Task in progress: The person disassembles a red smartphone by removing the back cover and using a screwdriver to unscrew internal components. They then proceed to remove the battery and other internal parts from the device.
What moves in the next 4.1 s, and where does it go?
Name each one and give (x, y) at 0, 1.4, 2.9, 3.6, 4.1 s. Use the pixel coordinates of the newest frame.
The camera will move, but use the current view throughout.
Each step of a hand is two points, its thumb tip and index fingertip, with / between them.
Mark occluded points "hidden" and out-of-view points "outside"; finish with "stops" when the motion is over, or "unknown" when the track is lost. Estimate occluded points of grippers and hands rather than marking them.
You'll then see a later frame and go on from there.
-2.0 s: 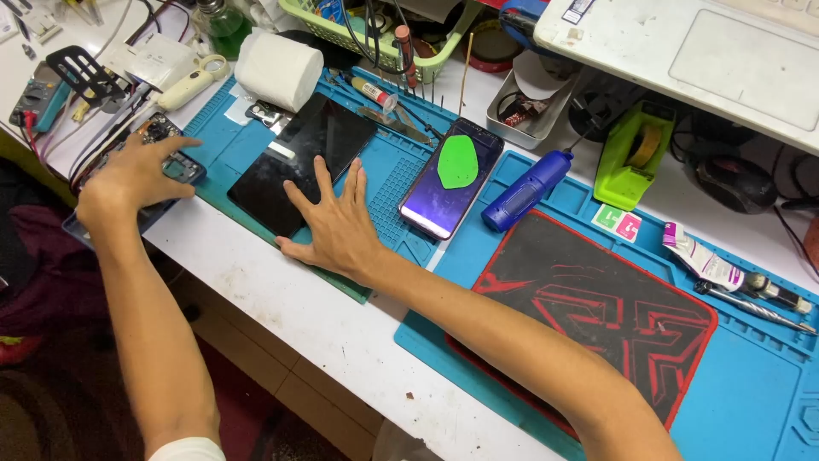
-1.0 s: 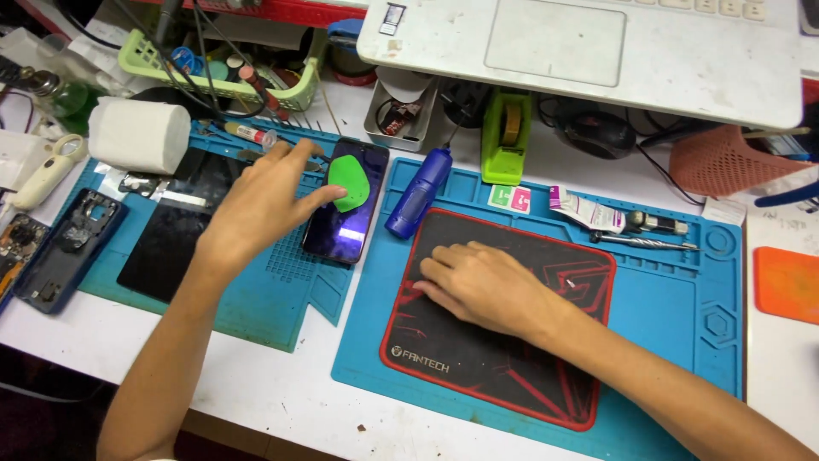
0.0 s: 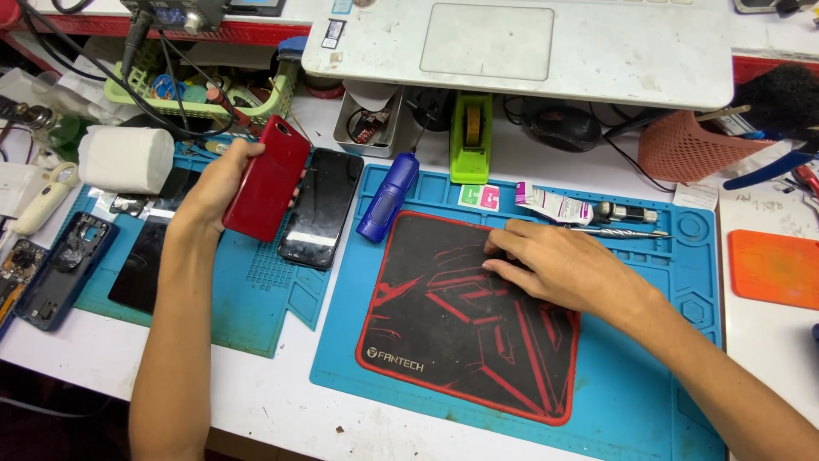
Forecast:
red smartphone body: (267, 179) (507, 236) (519, 246) (514, 245) (526, 247)
red phone back cover with grey inside: (267, 179) (523, 232) (532, 238) (524, 239) (539, 245)
green plastic pick: hidden (555, 217) (600, 177) (580, 174) (580, 174)
left hand: (275, 147)/(295, 158) (508, 221)/(520, 217) (512, 220)/(540, 235) (504, 212)/(536, 245) (508, 216)/(538, 244)
right hand: (495, 266)/(487, 246) (561, 213)/(570, 206) (600, 172)/(617, 148) (596, 186)/(594, 181) (592, 186)/(586, 183)

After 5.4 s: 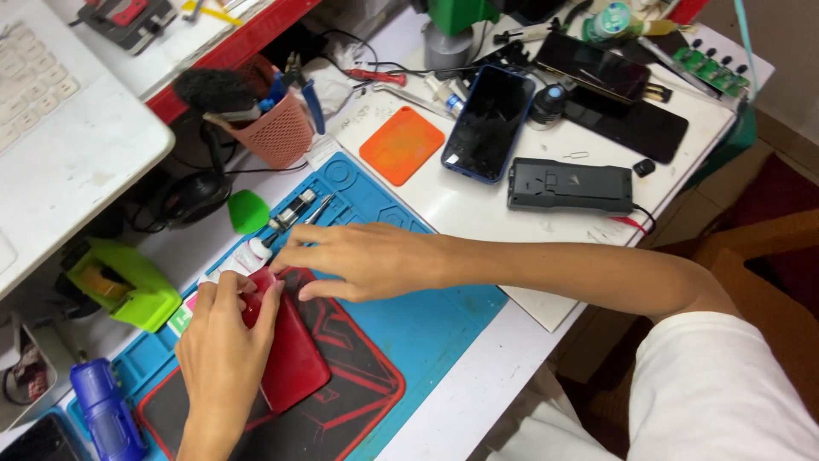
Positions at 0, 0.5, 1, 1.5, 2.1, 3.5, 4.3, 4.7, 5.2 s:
red smartphone body: (284, 346) (262, 319) (262, 319) (262, 319) (262, 319) (262, 319) (262, 319) (269, 342) (267, 345)
red phone back cover with grey inside: (284, 346) (262, 319) (262, 319) (262, 319) (262, 319) (262, 319) (262, 319) (269, 342) (267, 345)
blue-edged smartphone: (489, 123) (489, 123) (497, 108) (472, 85) (472, 106) (469, 110) (465, 124) stops
black rectangular device: (569, 187) (569, 187) (560, 191) (594, 142) (547, 177) stops
black smartphone with gold edge: (592, 67) (592, 67) (592, 67) (592, 67) (592, 67) (613, 52) (553, 95) hidden hidden
left hand: (275, 289)/(248, 295) (445, 215)/(422, 190) (513, 151)/(490, 105) (490, 108)/(453, 82) (487, 152)/(458, 104) (480, 149)/(440, 107) (385, 197)/(361, 177) (228, 331)/(207, 325) (220, 369)/(213, 365)
right hand: (301, 296)/(274, 272) (521, 204)/(511, 184) (541, 213)/(539, 162) (580, 171)/(581, 106) (523, 206)/(524, 147) (625, 89)/(640, 55) (390, 195)/(378, 173) (308, 290)/(289, 279) (291, 328)/(269, 307)

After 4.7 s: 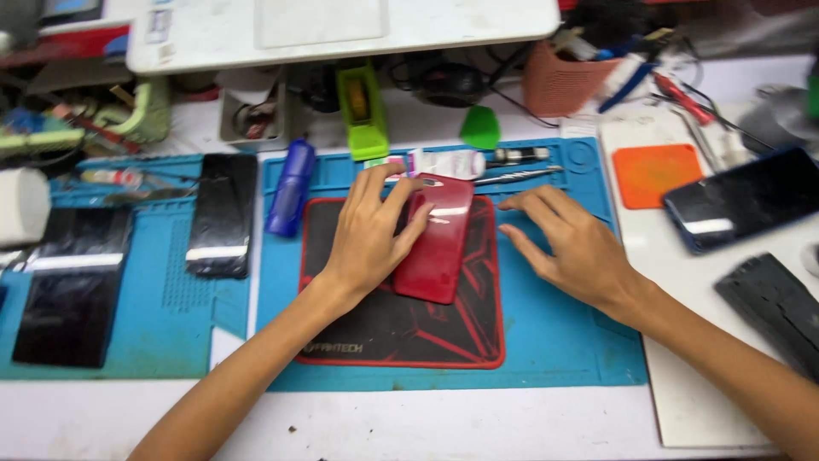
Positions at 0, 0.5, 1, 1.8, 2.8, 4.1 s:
red smartphone body: (434, 238) (426, 238) (427, 239) (413, 230) (413, 230) (434, 228)
red phone back cover with grey inside: (434, 238) (426, 238) (427, 239) (413, 230) (413, 230) (434, 228)
flat metal pry tool with black handle: hidden outside outside outside (166, 243) (547, 180)
left hand: (428, 206)/(419, 189) (393, 227)/(386, 220) (303, 199)/(285, 205) (8, 259)/outside (180, 262)/(161, 242) (432, 202)/(426, 178)
right hand: (506, 227)/(501, 206) (458, 242)/(455, 213) (460, 243)/(454, 214) (140, 334)/(138, 326) (203, 284)/(195, 251) (492, 181)/(492, 171)

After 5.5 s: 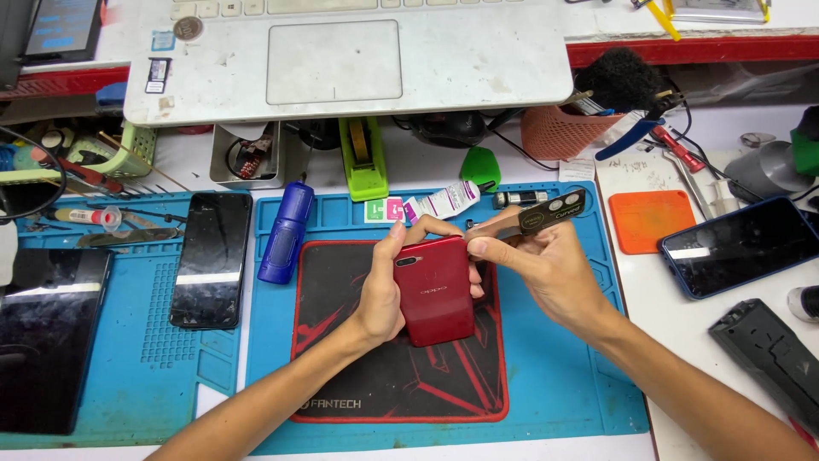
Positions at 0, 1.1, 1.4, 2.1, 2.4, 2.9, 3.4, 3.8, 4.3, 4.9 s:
red smartphone body: (435, 291) (437, 288) (438, 292) (451, 280) (451, 281) (448, 275) (448, 274) (424, 252) (406, 262) (416, 267)
red phone back cover with grey inside: (435, 291) (437, 288) (438, 292) (452, 285) (451, 286) (448, 284) (450, 305) (421, 287) (406, 263) (363, 307)
flat metal pry tool with black handle: (535, 216) (534, 218) (534, 224) (571, 271) (567, 300) (577, 304) (593, 310) (580, 282) (488, 272) (488, 278)
left hand: (404, 224)/(474, 239) (409, 219)/(475, 235) (411, 230)/(479, 243) (427, 283)/(482, 253) (426, 288)/(480, 255) (421, 277)/(478, 253) (422, 281)/(477, 254) (396, 248)/(461, 243) (358, 188)/(425, 211) (361, 201)/(429, 219)
right hand: (469, 241)/(469, 230) (474, 246)/(465, 238) (479, 253)/(468, 247) (488, 284)/(497, 281) (489, 284)/(496, 277) (500, 284)/(485, 277) (506, 304)/(488, 311) (490, 279)/(472, 285) (483, 275)/(510, 253) (392, 391)/(371, 350)

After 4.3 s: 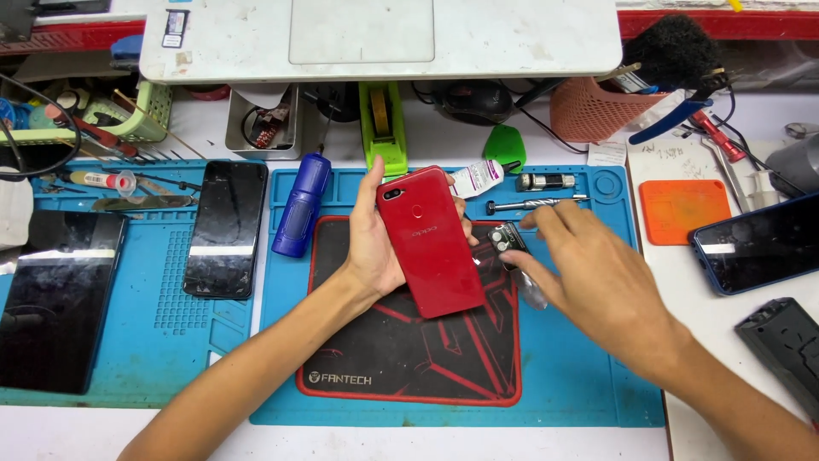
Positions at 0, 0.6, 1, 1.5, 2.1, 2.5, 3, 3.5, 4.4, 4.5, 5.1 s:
red smartphone body: (430, 241) (438, 247) (445, 244) (458, 259) (462, 263) (465, 261) (466, 263) (485, 275) (552, 260) (549, 261) (503, 298)
red phone back cover with grey inside: (430, 242) (381, 285) (428, 287) (409, 276) (410, 279) (413, 277) (410, 277) (421, 283) (411, 243) (410, 239) (423, 263)
flat metal pry tool with black handle: (516, 256) (541, 293) stops
left hand: (382, 161)/(453, 188) (383, 176)/(455, 198) (395, 186)/(470, 203) (384, 183)/(450, 197) (413, 205)/(436, 220) (410, 203)/(433, 219) (416, 204)/(440, 217) (421, 225)/(453, 224) (412, 176)/(436, 180) (410, 168)/(437, 167) (415, 212)/(436, 194)
right hand: (508, 259)/(538, 237) (408, 371)/(389, 330) (437, 296)/(436, 278) (426, 304)/(421, 275) (481, 250)/(445, 238) (483, 236)/(445, 237) (489, 215)/(464, 221) (483, 219)/(473, 203) (531, 208)/(502, 196) (528, 213)/(498, 203) (476, 246)/(471, 231)

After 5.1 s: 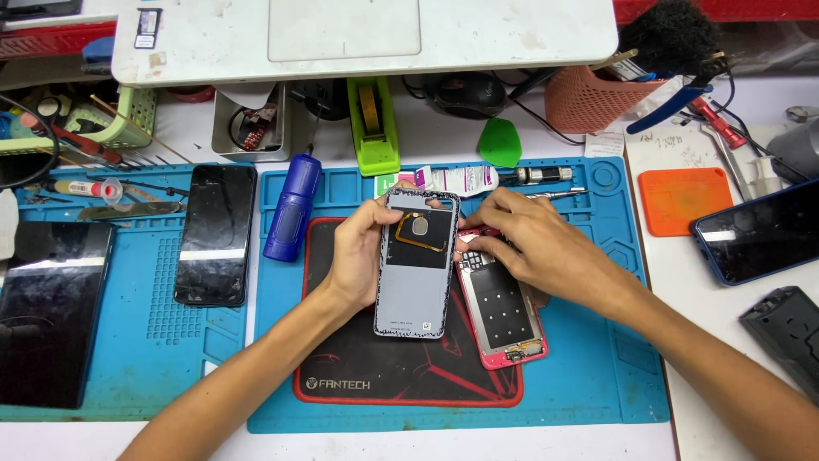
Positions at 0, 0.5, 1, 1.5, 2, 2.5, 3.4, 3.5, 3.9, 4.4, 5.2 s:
red smartphone body: (499, 297) (513, 323) stops
red phone back cover with grey inside: (416, 264) (434, 275) (458, 270) (477, 280) (475, 277) (474, 286) (474, 298) (473, 295) (465, 299) (454, 298) (421, 274)
left hand: (406, 211)/(427, 192) (435, 248)/(438, 229) (454, 233)/(454, 226) (452, 236)/(461, 235) (448, 242)/(451, 238) (451, 240)/(461, 239) (447, 252)/(451, 226) (444, 253)/(450, 227) (448, 254)/(444, 235) (449, 249)/(447, 229) (436, 222)/(432, 220)
right hand: (470, 244)/(465, 228) (475, 235)/(464, 207) (468, 232)/(461, 209) (479, 235)/(471, 216) (471, 234)/(463, 221) (467, 237)/(463, 217) (466, 248)/(462, 245) (469, 247)/(463, 240) (459, 253)/(456, 256) (463, 245)/(464, 249) (475, 210)/(474, 209)

